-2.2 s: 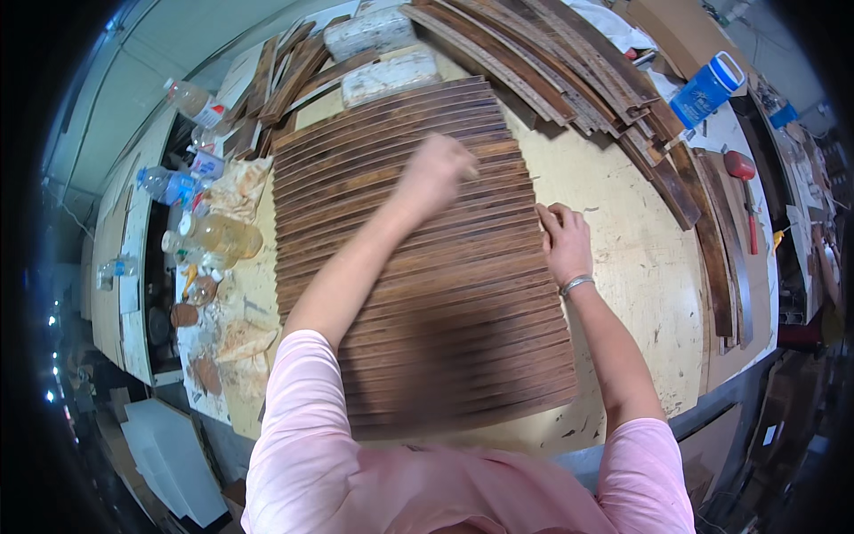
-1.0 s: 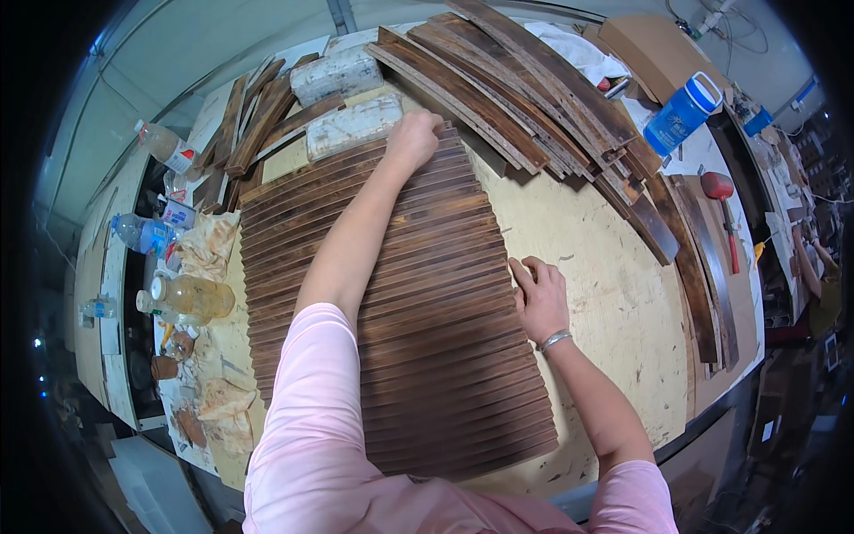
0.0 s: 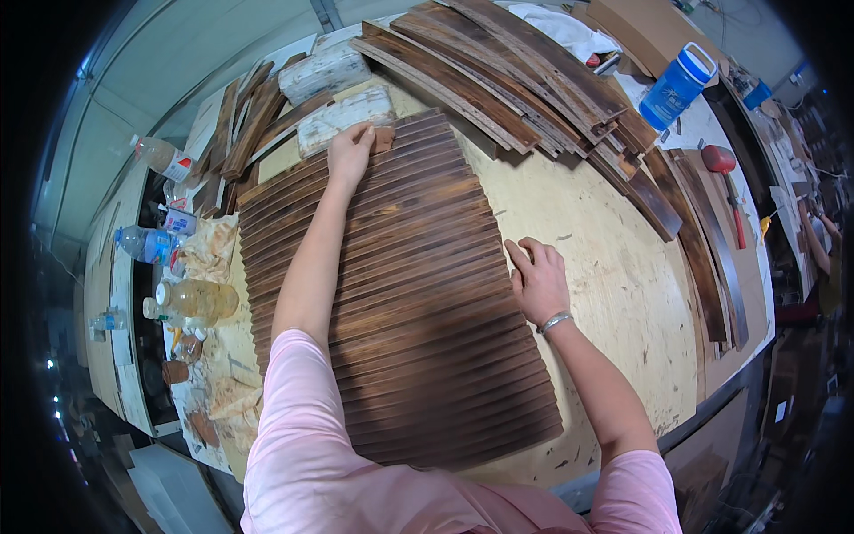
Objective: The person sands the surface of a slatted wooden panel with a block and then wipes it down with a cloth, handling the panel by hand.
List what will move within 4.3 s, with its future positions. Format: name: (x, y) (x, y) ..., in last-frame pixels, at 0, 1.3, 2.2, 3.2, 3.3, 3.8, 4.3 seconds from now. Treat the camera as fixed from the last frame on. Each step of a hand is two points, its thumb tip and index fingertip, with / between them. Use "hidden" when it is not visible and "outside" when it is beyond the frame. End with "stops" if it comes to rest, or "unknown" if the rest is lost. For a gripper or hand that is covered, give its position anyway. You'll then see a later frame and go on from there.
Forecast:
small yellow sponge block with a brown face: (382, 138) (361, 141) (432, 113) (454, 129) (457, 141) (449, 127) (442, 113)
left hand: (369, 129)/(369, 128) (349, 144)/(355, 139) (421, 113)/(427, 103) (445, 131)/(456, 118) (447, 141)/(459, 132) (407, 140)/(420, 127) (430, 119)/(444, 105)

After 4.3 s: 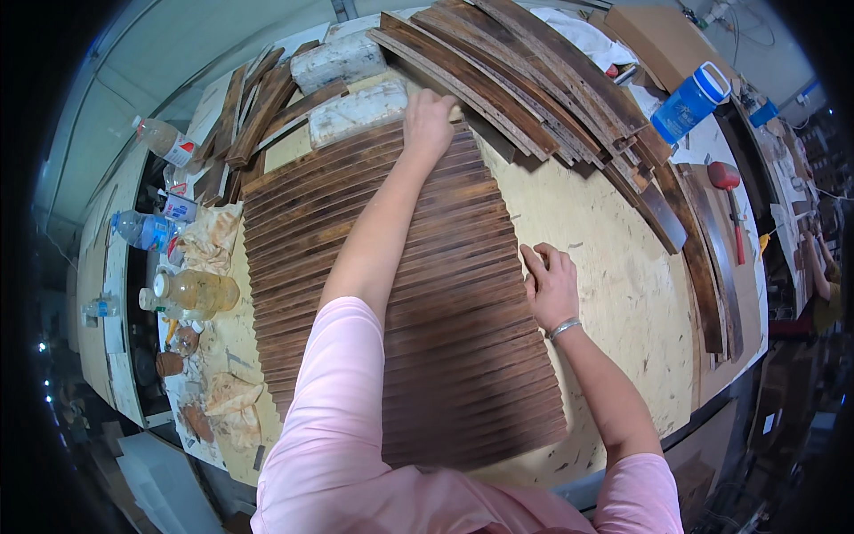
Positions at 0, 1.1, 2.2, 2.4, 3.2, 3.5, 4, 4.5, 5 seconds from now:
small yellow sponge block with a brown face: (455, 113) (328, 173) (480, 138) (474, 140) (448, 150) (431, 166) (377, 171) (411, 181) (411, 181)
left hand: (443, 119)/(458, 105) (315, 179)/(331, 163) (467, 145)/(481, 131) (442, 148)/(453, 140) (433, 149)/(449, 140) (417, 168)/(434, 158) (360, 175)/(376, 161) (538, 288)/(543, 256) outside/(521, 524)
right hand: (533, 278)/(525, 248) (539, 274)/(531, 244) (534, 274)/(524, 245) (538, 278)/(530, 247) (534, 277)/(526, 246) (537, 276)/(528, 246) (540, 272)/(530, 243) (545, 265)/(534, 240) (546, 259)/(531, 236)

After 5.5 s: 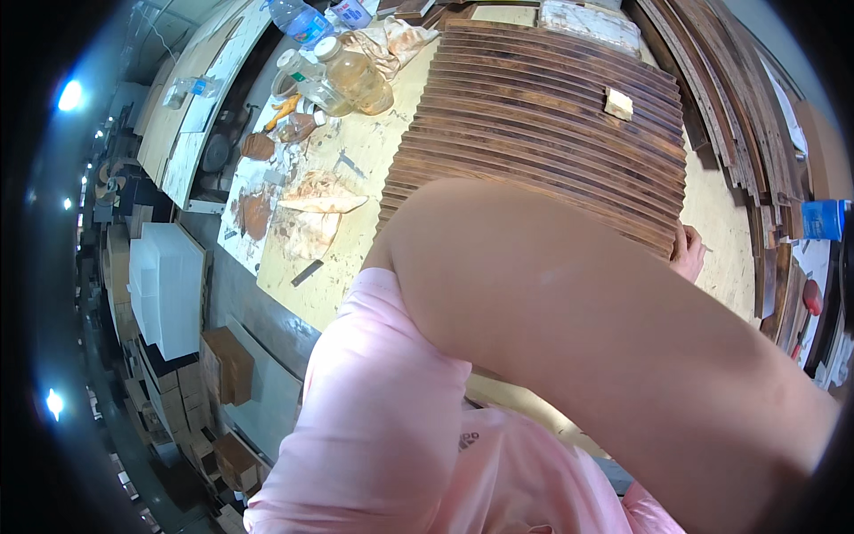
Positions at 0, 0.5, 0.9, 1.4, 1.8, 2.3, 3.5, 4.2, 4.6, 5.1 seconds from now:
small yellow sponge block with a brown face: (618, 103) (618, 103) (615, 107) (653, 119) (425, 52) (406, 59) (622, 103) (422, 85) (449, 82) (463, 77)
left hand: (636, 460)/(645, 453) (628, 111)/(631, 105) (608, 108)/(620, 93) (644, 108)/(662, 114) (414, 55)/(432, 46) (401, 60)/(419, 51) (610, 95)/(627, 97) (404, 69)/(409, 67) (434, 71)/(441, 64) (463, 87)/(452, 64)

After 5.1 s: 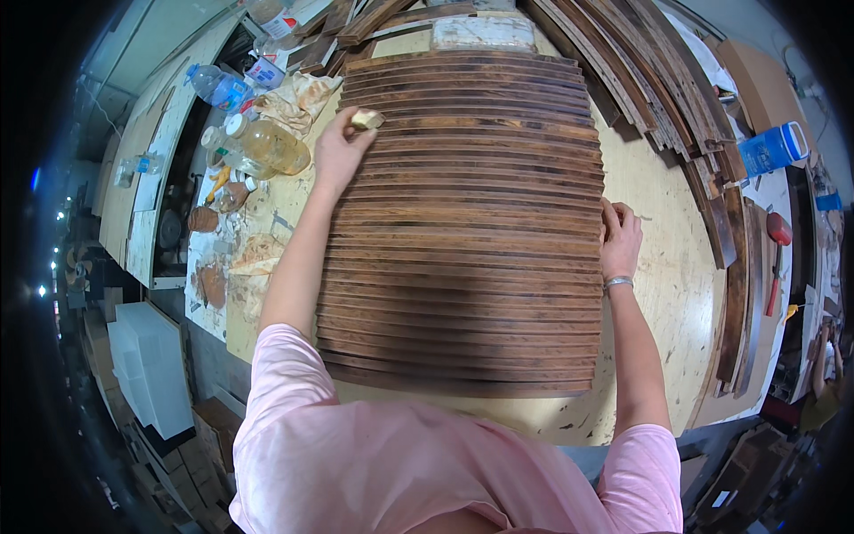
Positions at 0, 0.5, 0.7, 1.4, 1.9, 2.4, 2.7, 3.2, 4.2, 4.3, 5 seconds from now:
small yellow sponge block with a brown face: (366, 120) (406, 118) (394, 116) (353, 112) (620, 146) (587, 157) (468, 170) (234, 270) (234, 287) stops
stained cream cloth: (255, 267) (255, 267) (255, 267) (255, 267) (255, 267) (255, 267) (255, 267) (255, 267) (357, 245) (487, 247) (532, 335)
left hand: (367, 130)/(354, 110) (398, 122)/(396, 99) (335, 117)/(326, 101) (363, 117)/(346, 107) (609, 145)/(597, 131) (587, 167)/(579, 148) (468, 176)/(456, 158) (244, 270)/(228, 271) (405, 233)/(398, 212) (515, 262)/(518, 246) (537, 347)/(553, 323)
right hand: (605, 227)/(604, 200) (605, 228)/(604, 201) (604, 226)/(603, 199) (602, 227)/(602, 200) (600, 229)/(602, 202) (599, 227)/(601, 200) (604, 224)/(605, 199) (617, 217)/(611, 193) (598, 218)/(600, 194) (597, 218)/(599, 194) (524, 388)/(549, 326)

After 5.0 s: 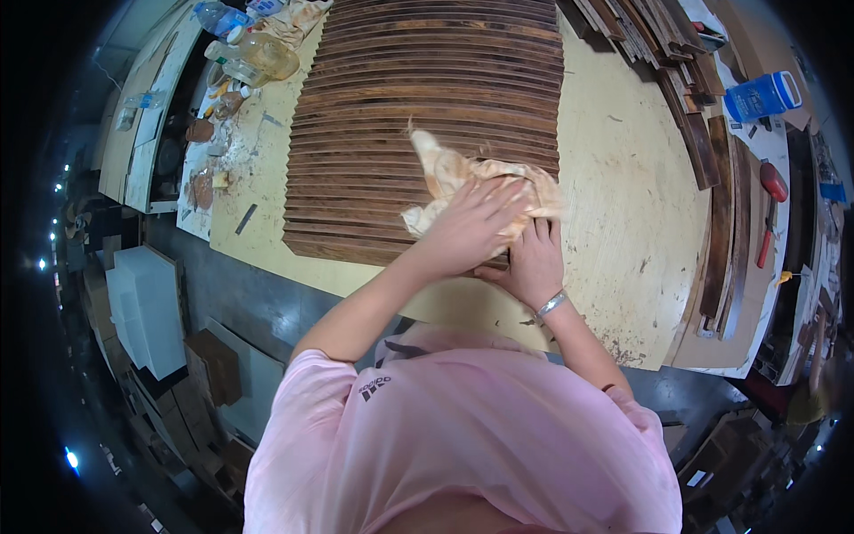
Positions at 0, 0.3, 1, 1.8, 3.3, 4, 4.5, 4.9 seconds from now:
stained cream cloth: (478, 191) (287, 184) (331, 188) (397, 211) (366, 203) (400, 202) (487, 204) (317, 210)
left hand: (491, 219)/(509, 195) (290, 198)/(287, 173) (316, 185)/(317, 163) (440, 234)/(450, 221) (417, 223)/(430, 220) (447, 236)/(465, 222) (519, 263)/(526, 257) (347, 240)/(354, 235)
right hand: (484, 275)/(509, 206) (481, 270)/(511, 200) (485, 268)/(515, 197) (484, 263)/(515, 194) (508, 255)/(562, 222) (513, 256)/(563, 222) (521, 260)/(567, 221) (532, 255)/(578, 220)

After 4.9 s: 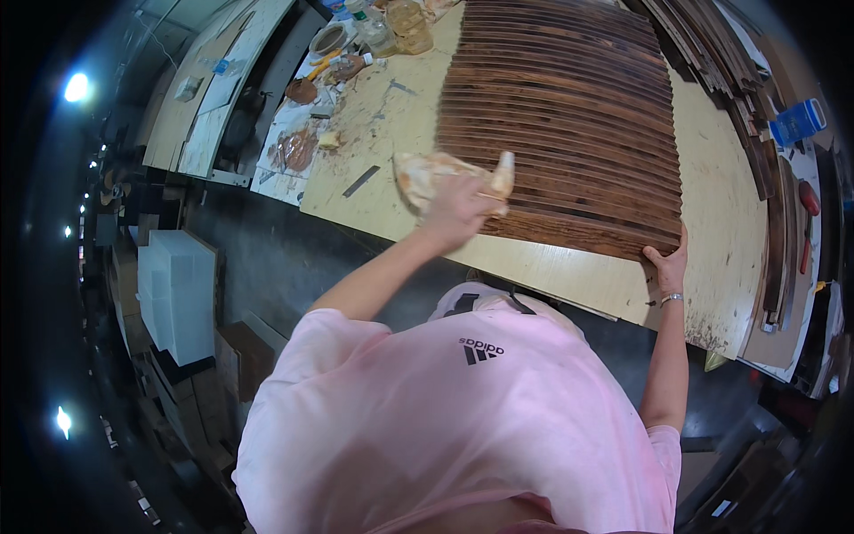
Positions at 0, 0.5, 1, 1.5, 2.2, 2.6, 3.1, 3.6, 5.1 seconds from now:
small yellow sponge block with a brown face: (328, 139) (328, 139) (330, 141) (338, 132) (294, 158) (308, 158) stops
stained cream cloth: (447, 183) (510, 196) (510, 196) (510, 196) (510, 196) (510, 196) (492, 182) (472, 196) (534, 212)
left hand: (492, 211)/(502, 206) (463, 154)/(468, 139) (323, 148)/(326, 138) (329, 145)/(327, 138) (293, 163)/(293, 156) (442, 181)/(443, 143) (494, 161)/(495, 153) (508, 190)/(514, 175) (562, 240)/(573, 225)

